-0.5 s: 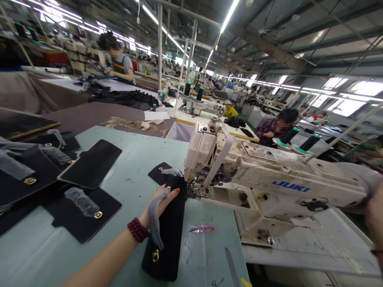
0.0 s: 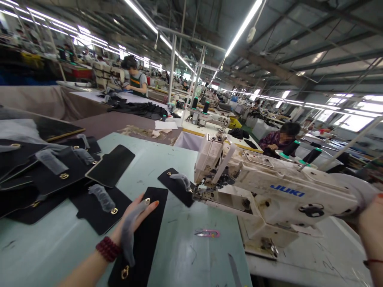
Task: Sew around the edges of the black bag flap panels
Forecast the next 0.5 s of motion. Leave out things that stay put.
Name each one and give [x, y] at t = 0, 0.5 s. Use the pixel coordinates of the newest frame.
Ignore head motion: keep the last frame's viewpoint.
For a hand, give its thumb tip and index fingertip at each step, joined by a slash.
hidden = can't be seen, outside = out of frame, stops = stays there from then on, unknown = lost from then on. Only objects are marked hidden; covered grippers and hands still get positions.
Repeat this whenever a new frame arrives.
white sewing machine handwheel: [358, 198] [366, 205]
right hand: [376, 200]/[380, 204] [181, 249]/[182, 236]

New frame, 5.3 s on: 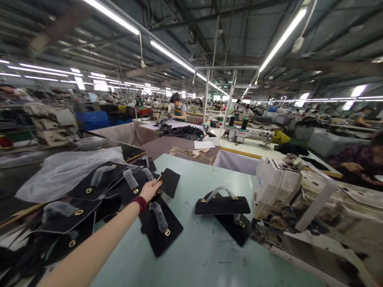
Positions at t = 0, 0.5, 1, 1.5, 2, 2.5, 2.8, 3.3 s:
black flap panel with wrapped handle: [168, 182] [202, 269] [219, 245] [230, 211] [232, 211] [231, 210] stops

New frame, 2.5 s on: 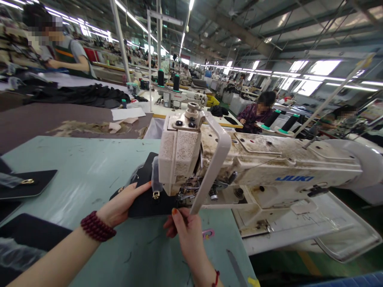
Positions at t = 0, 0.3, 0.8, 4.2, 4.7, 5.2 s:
black flap panel with wrapped handle: [152, 188] [154, 186] [152, 185] [126, 210] [128, 202] [125, 198]
pink thread snips: [208, 234] [208, 234] [208, 234] [208, 234] [188, 213] [171, 197]
left hand: [155, 187]/[159, 188] [156, 208]/[159, 205] [157, 202]/[159, 202] [156, 227]/[163, 231] [143, 214]/[156, 219] [144, 207]/[156, 214]
right hand: [175, 207]/[169, 221] [174, 208]/[168, 222] [175, 201]/[167, 213] [351, 191]/[344, 189] [198, 236]/[194, 236] [166, 201]/[169, 200]

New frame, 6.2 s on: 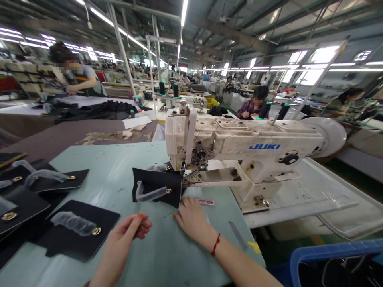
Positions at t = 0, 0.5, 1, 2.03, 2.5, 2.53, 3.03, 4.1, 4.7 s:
black flap panel with wrapped handle: [157, 187] [152, 184] [146, 195] [147, 190] [149, 188] [148, 188] [147, 188] [156, 186] [155, 186]
left hand: [143, 214]/[148, 217] [167, 196]/[173, 173] [168, 197]/[173, 181] [171, 189]/[172, 176] [171, 187]/[171, 178] [171, 187]/[171, 178] [171, 185]/[173, 178] [171, 176]/[164, 184] [177, 186]/[180, 195]

